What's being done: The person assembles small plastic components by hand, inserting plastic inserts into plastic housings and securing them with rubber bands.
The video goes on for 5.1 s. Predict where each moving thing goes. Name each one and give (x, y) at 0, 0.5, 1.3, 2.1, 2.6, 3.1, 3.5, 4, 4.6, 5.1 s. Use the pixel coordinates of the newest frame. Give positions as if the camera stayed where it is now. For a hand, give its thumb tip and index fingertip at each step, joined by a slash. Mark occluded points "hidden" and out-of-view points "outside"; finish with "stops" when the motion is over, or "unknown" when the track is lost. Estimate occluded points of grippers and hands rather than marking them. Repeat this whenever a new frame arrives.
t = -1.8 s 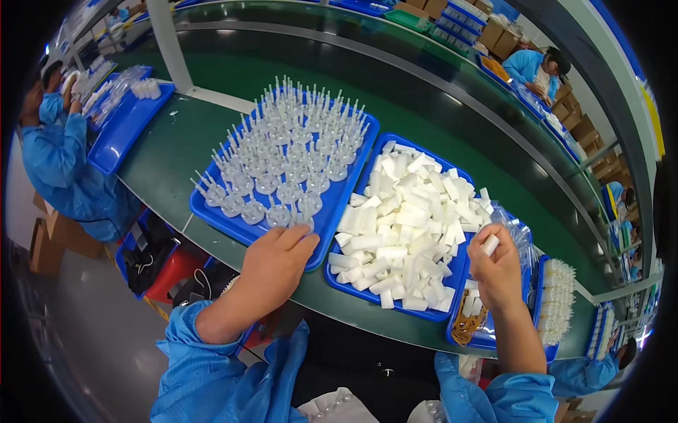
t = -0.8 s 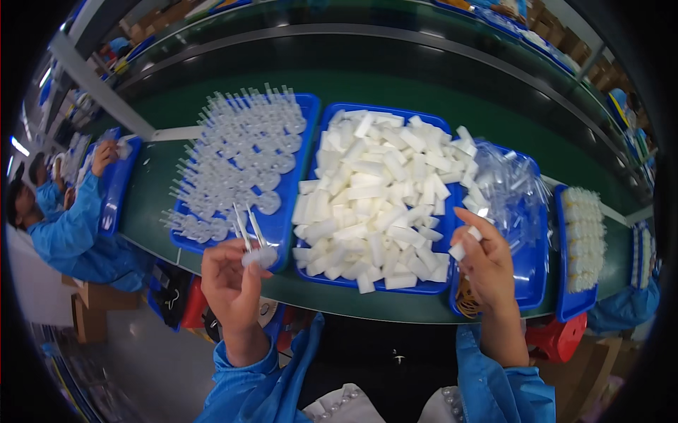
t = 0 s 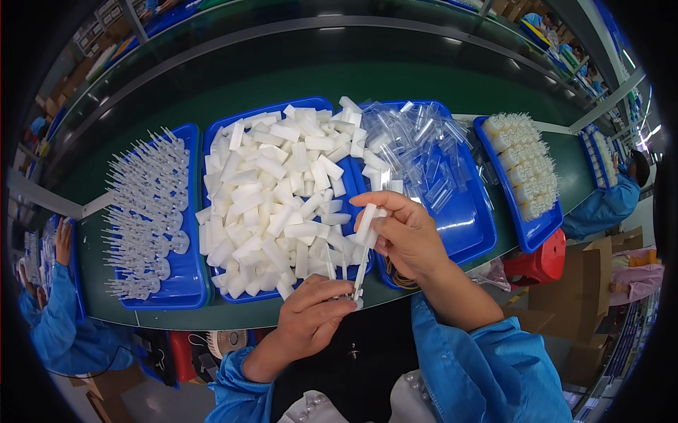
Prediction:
translucent plastic base with prongs: (351, 296) (353, 294) (353, 295) (343, 300) (337, 298) (336, 305) (306, 312) (307, 307) (308, 303) (310, 313)
white foam insert: (369, 225) (369, 240) (368, 260) (361, 273) (360, 275) (353, 292) (318, 290) (315, 285) (316, 280) (331, 302)
white foam insert: hidden hidden hidden hidden hidden hidden hidden (283, 163) (313, 182) (366, 264)
left hand: (346, 308)/(353, 304) (347, 302)/(354, 295) (350, 300)/(357, 294) (341, 303)/(349, 295) (336, 301)/(334, 285) (337, 311)/(334, 290) (307, 319)/(294, 309) (308, 318)/(299, 305) (309, 309)/(304, 302) (300, 317)/(305, 312)
right hand: (373, 223)/(356, 202) (373, 240)/(354, 209) (377, 256)/(356, 231) (374, 265)/(358, 241) (370, 278)/(353, 252) (366, 286)/(352, 270) (329, 210)/(310, 178) (283, 176)/(278, 158) (312, 198)/(321, 179) (373, 275)/(370, 261)

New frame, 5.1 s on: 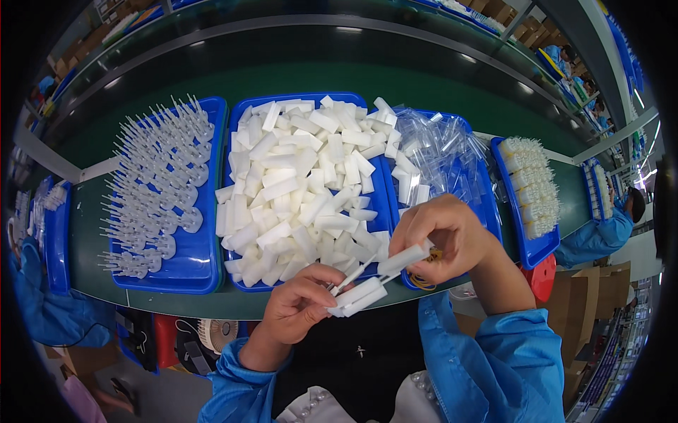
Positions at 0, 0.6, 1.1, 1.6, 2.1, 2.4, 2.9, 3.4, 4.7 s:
translucent plastic base with prongs: (337, 306) (335, 322) (340, 313) (354, 320) (359, 304) (350, 298) (347, 305) (340, 306) (348, 286)
white foam insert: (360, 296) (363, 326) (368, 306) (380, 313) (380, 297) (372, 290) (375, 299) (366, 287) hidden
white foam insert: (404, 259) (401, 301) (375, 276) (383, 288) (379, 273) (366, 278) (362, 293) (351, 285) hidden
left hand: (326, 310)/(332, 305) (322, 320)/(330, 315) (333, 315)/(337, 309) (348, 325)/(357, 322) (354, 316)/(364, 311) (351, 307)/(361, 303) (351, 312)/(348, 289) (341, 313)/(334, 302) (348, 297)/(360, 292)
right hand: (409, 271)/(410, 256) (415, 299)/(410, 298) (393, 270)/(376, 268) (402, 278)/(387, 281) (388, 269)/(379, 258) (380, 271)/(368, 258) (374, 287)/(361, 275) (354, 156)/(355, 144) (365, 218)/(345, 204)

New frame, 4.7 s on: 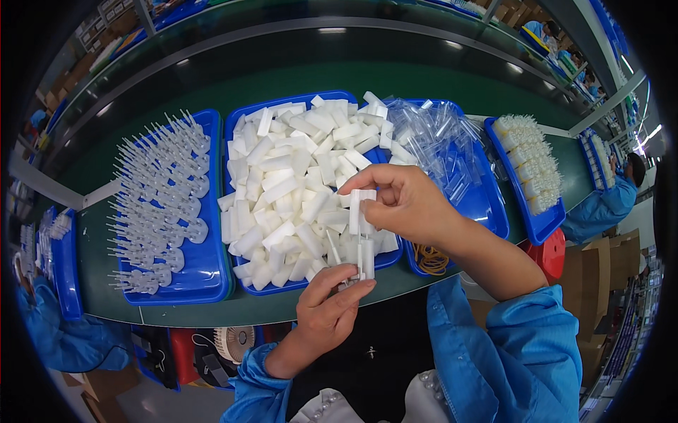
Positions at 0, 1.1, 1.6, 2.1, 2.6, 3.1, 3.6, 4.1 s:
translucent plastic base with prongs: (356, 279) (357, 287) (355, 293) (364, 299) (363, 295) (365, 278) (366, 275) (373, 294)
white foam insert: (361, 211) (369, 266) (361, 270) (375, 277) (373, 272) (373, 259) hidden hidden
white foam insert: hidden hidden hidden hidden (357, 168) (372, 201) (370, 246) (389, 272)
left hand: (358, 291)/(369, 284) (354, 289)/(346, 278) (354, 300)/(344, 286) (362, 305)/(354, 293) (361, 299)/(355, 290) (364, 287)/(368, 285) (357, 288)/(374, 279) (369, 295)/(368, 287)
right hand: (364, 210)/(344, 198) (376, 265)/(363, 249) (374, 204)/(369, 201) (360, 165)/(355, 150) (365, 174)/(347, 160) (376, 202)/(353, 184) (378, 239)/(358, 222) (391, 269)/(375, 259)

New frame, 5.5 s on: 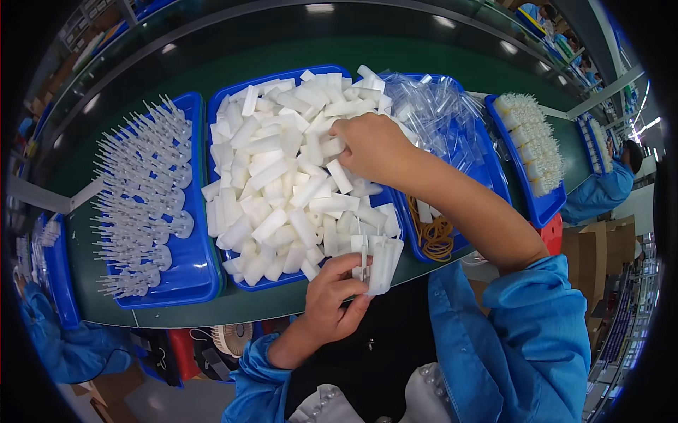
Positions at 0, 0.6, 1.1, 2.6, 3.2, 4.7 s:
translucent plastic base with prongs: (369, 288) (366, 278) (371, 273) (398, 254) (396, 252) (398, 238)
white foam insert: (333, 147) (363, 171) (373, 213) (414, 245) (409, 245) hidden
left hand: (368, 291)/(364, 284) (366, 285)/(368, 279) (370, 282)/(379, 277) (408, 263)/(409, 223) (416, 255)/(413, 237) (422, 234)/(414, 219)
right hand: (349, 154)/(341, 136) (366, 166)/(353, 161) (376, 214)/(369, 198) (427, 251)/(420, 235) (463, 193)/(466, 182) (455, 219)/(445, 196)

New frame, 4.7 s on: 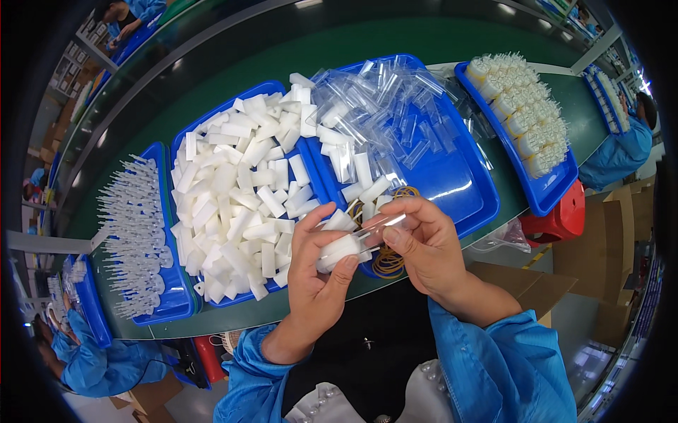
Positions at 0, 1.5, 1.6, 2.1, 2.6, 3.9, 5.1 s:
translucent plastic base with prongs: (326, 260) (324, 271) (324, 279) (332, 279) (330, 267) (325, 265) (324, 267)
clear plastic sleeve: (381, 229) (348, 268) (352, 279) (351, 273) (346, 258) hidden hidden
clear plastic sleeve: hidden hidden hidden hidden hidden (378, 229) (349, 262)
left hand: (355, 254)/(348, 237) (349, 326)/(303, 228) (359, 327)/(307, 229) (364, 281)/(353, 260) (355, 268)/(345, 248) (354, 260)/(346, 243) (355, 289)/(310, 223)
right hand: (390, 236)/(379, 209) (356, 276)/(355, 257) (359, 289)/(357, 267) (381, 289)/(379, 270) (430, 182)/(422, 166) (380, 228)/(368, 191) (371, 257)/(370, 234)

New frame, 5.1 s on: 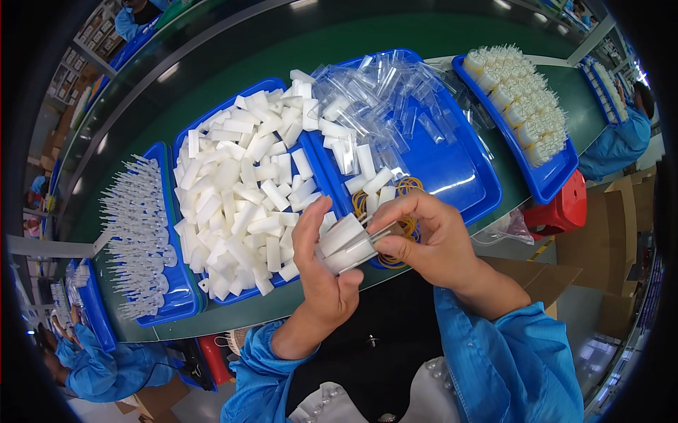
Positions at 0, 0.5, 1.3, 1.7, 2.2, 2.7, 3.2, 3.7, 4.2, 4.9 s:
translucent plastic base with prongs: (329, 256) (339, 268) (344, 267) (336, 262) (338, 262) (337, 263) (334, 259) (336, 258) (345, 264) (332, 270)
clear plastic sleeve: (355, 252) (370, 271) (362, 262) (352, 255) hidden hidden hidden hidden hidden hidden
clear plastic sleeve: hidden hidden hidden (397, 122) (410, 203) (397, 216) (389, 222) (372, 235) (382, 230) (363, 266)
left hand: (362, 278)/(315, 213) (334, 343)/(283, 235) (372, 268)/(360, 249) (359, 263)/(353, 244) (362, 261)/(355, 242) (361, 262)/(354, 242) (358, 257)/(349, 237) (359, 247)/(350, 240) (367, 254)/(356, 242) (361, 339)/(280, 245)
right hand: (377, 246)/(375, 223) (380, 282)/(386, 260) (420, 121)/(412, 111) (418, 134)/(405, 122) (404, 194)/(396, 182) (394, 216)/(378, 185) (394, 228)/(384, 187) (386, 238)/(378, 208) (391, 229)/(380, 208) (378, 268)/(383, 247)

